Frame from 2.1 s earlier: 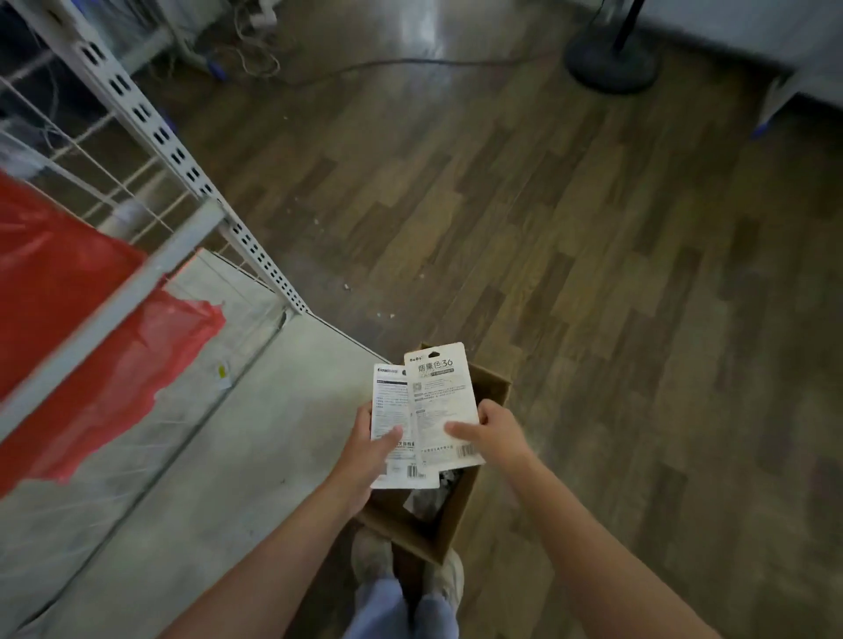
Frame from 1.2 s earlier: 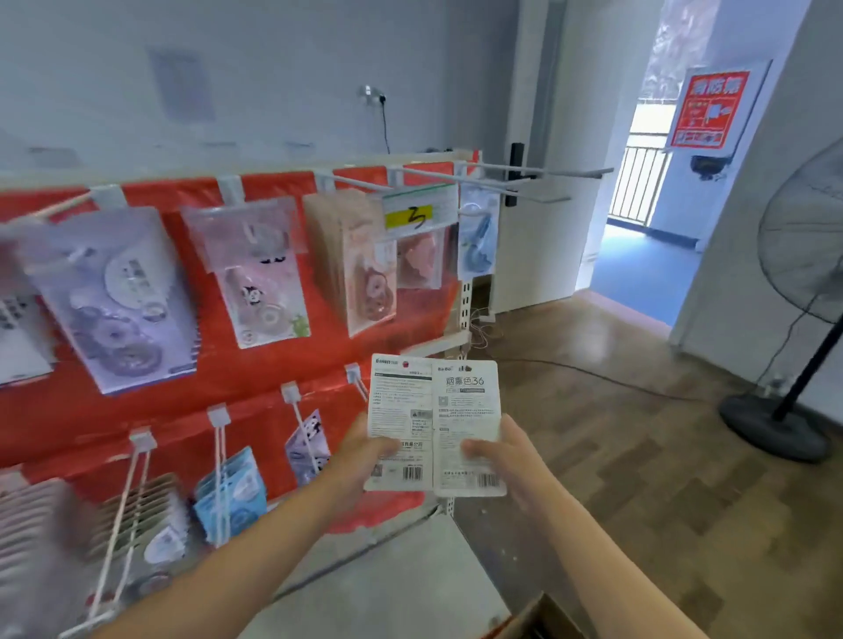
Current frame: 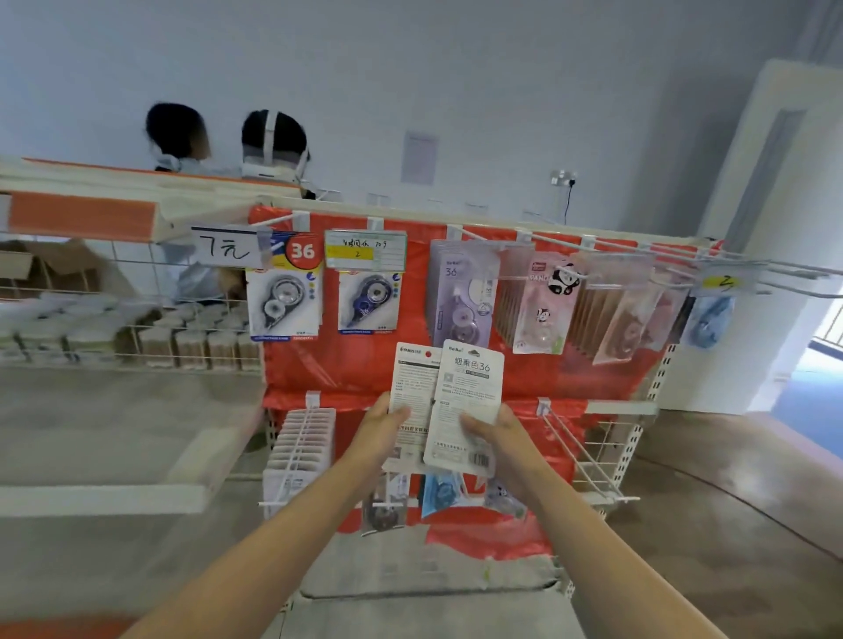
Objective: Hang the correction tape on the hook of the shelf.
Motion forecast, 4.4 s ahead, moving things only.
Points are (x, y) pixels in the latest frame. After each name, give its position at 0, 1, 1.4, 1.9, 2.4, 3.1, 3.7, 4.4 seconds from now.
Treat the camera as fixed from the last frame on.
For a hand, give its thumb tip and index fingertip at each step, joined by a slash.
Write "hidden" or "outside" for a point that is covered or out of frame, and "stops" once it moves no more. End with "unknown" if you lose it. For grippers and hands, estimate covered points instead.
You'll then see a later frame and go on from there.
beige correction tape pack: (465, 407) (390, 405) (378, 406) (387, 415) (399, 419) (418, 433) (498, 471) (503, 479)
purple panda correction tape pack: (412, 406) (421, 406) (428, 417) (480, 424) (480, 424) (522, 444) (569, 538) (532, 556)
left hand: (409, 408)/(419, 393) (422, 414)/(427, 409) (409, 420)/(409, 416) (402, 424)/(394, 409) (411, 423)/(403, 413) (431, 439)/(425, 429) (509, 475)/(502, 464) (514, 484)/(508, 472)
right hand: (457, 418)/(455, 401) (436, 427)/(423, 396) (424, 420)/(431, 428) (471, 427)/(494, 408) (475, 428)/(497, 410) (525, 448)/(539, 437) (592, 541)/(596, 513) (560, 558)/(558, 530)

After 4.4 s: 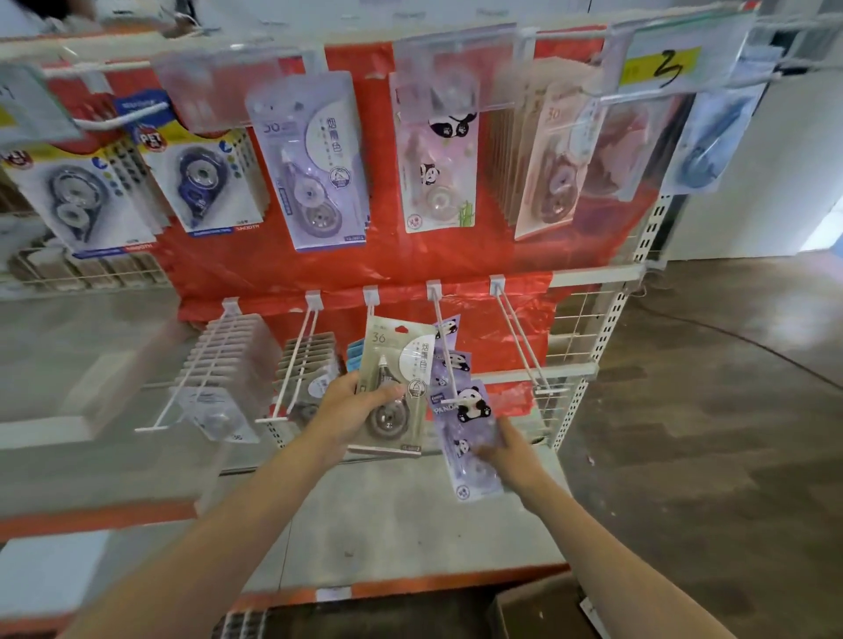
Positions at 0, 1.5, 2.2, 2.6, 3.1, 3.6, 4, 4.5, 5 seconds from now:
beige correction tape pack: (393, 386) (430, 355) (376, 439) (336, 461) (322, 444) (334, 411) (313, 407) stops
purple panda correction tape pack: (469, 441) hidden (445, 359) stops
left hand: (404, 390)/(401, 377) (447, 358)/(441, 346) (312, 443)/(296, 415) (248, 450)/(240, 422) (240, 418)/(239, 395) (250, 395)/(256, 375) (282, 390)/(288, 367) (412, 412)/(410, 388) (605, 509)/(602, 480)
right hand: (475, 452)/(482, 423) (465, 371)/(455, 345) (378, 450)/(376, 405) (332, 467)/(333, 423) (310, 443)/(325, 404) (315, 398)/(325, 367) (336, 383)/(327, 353) (468, 396)/(458, 360) (717, 504)/(705, 475)

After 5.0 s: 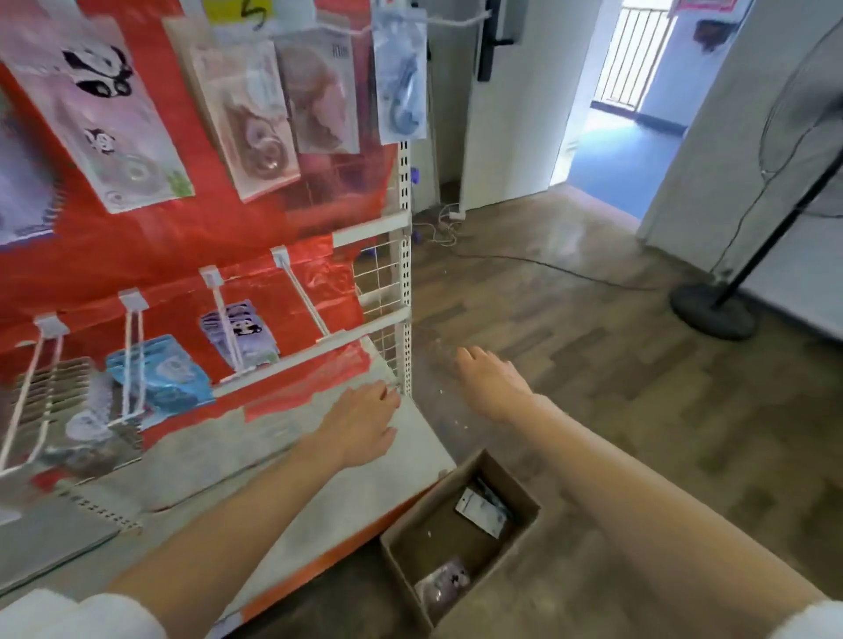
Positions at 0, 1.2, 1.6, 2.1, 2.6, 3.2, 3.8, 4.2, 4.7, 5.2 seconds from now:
purple panda correction tape pack: (443, 588) (452, 583) (452, 588) (449, 540) (444, 469) (378, 296) outside outside outside outside
purple panda correction tape pack: (481, 513) (478, 507) (479, 510) (475, 519) (488, 465) (408, 306) (78, 311) outside outside outside
left hand: (393, 417)/(392, 395) (449, 571)/(443, 562) (450, 579)/(441, 557) (450, 540)/(440, 534) (445, 462)/(433, 460) (382, 295)/(359, 293) (95, 298)/(71, 269) outside outside outside
right hand: (465, 378)/(458, 361) (475, 522)/(477, 507) (476, 519)/(483, 496) (479, 515)/(484, 511) (489, 452)/(487, 453) (385, 277)/(375, 305) (93, 271)/(105, 259) outside outside/(5, 320) (69, 345)/(140, 287)

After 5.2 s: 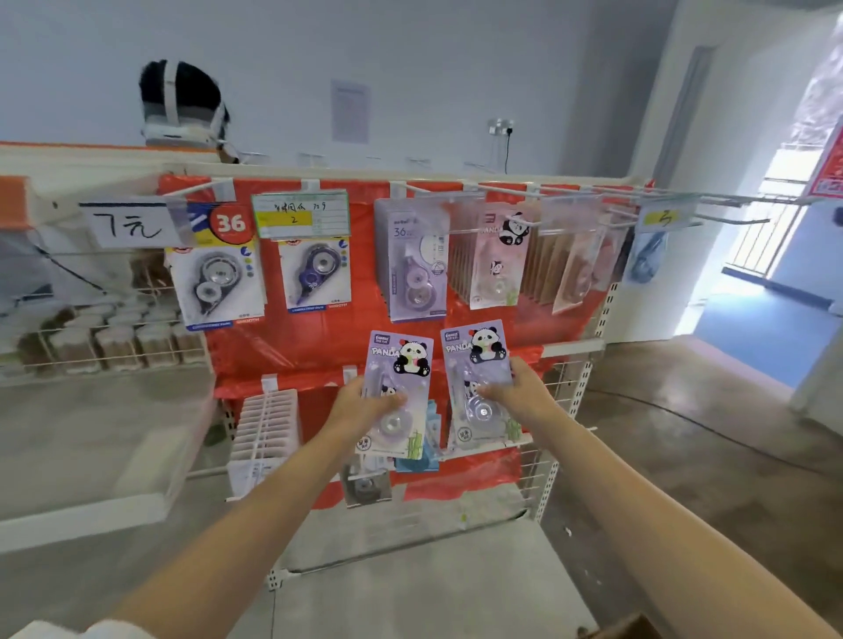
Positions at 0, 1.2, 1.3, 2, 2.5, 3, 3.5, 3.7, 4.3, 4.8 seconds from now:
purple panda correction tape pack: (394, 394) (482, 431) (484, 433) (486, 443) (483, 442) (468, 426) (511, 395) (533, 394) (580, 438) (554, 490)
purple panda correction tape pack: (479, 385) (649, 433) (656, 435) (670, 450) (632, 433) (627, 387) (747, 395) stops
left hand: (410, 393)/(389, 378) (487, 434)/(471, 415) (489, 435)/(472, 417) (493, 450)/(477, 433) (489, 448)/(477, 433) (475, 429)/(462, 420) (518, 401)/(500, 391) (547, 397)/(516, 387) (563, 442)/(533, 431) (512, 461)/(494, 440)
right hand: (472, 390)/(499, 361) (577, 476)/(569, 451) (574, 481)/(565, 457) (556, 491)/(545, 462) (522, 473)/(518, 455) (514, 427)/(507, 400) (545, 392)/(517, 373) (553, 396)/(535, 384) (575, 447)/(571, 415) (554, 500)/(544, 462)

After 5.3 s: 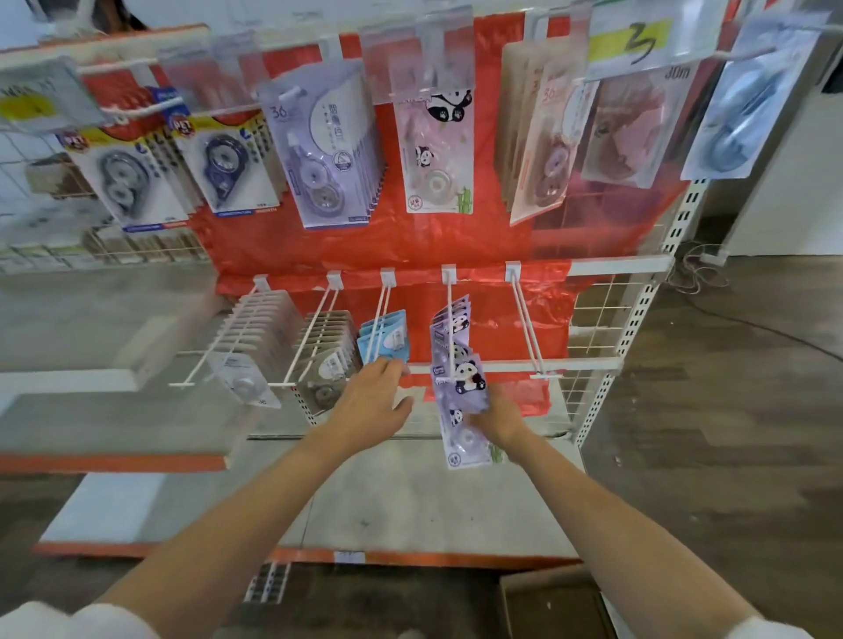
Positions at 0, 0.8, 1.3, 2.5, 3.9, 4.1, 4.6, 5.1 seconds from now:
purple panda correction tape pack: (465, 412) (456, 346) stops
blue correction tape pack: (625, 615) (625, 615) (625, 615) (625, 615) (697, 565) (712, 506) (666, 383) (462, 306)
left hand: (413, 391)/(408, 366) (435, 333)/(441, 317) (600, 374)/(607, 349) (618, 617)/(621, 609) (680, 554)/(661, 541) (707, 508)/(685, 495) (670, 404)/(645, 371) (465, 324)/(447, 300)
right hand: (475, 423)/(476, 395) (511, 327)/(502, 309) (679, 378)/(685, 351) outside/(651, 636) (688, 568)/(698, 561) (705, 514)/(709, 499) (677, 384)/(681, 376) (510, 314)/(508, 327)

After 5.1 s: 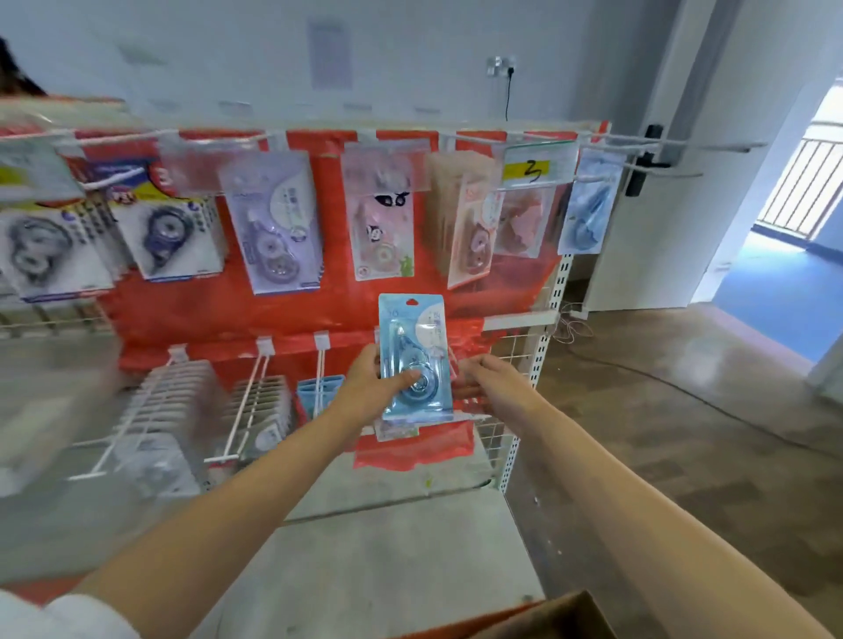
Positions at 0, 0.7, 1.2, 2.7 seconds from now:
blue correction tape pack: (415, 357) (179, 401) (130, 442) (335, 453)
left hand: (419, 373)/(400, 354) (191, 419)/(183, 395) (147, 457)/(134, 429) (258, 465)/(255, 443)
right hand: (455, 361)/(455, 373) (321, 424)/(330, 413) (268, 454)/(274, 434) (335, 459)/(346, 441)

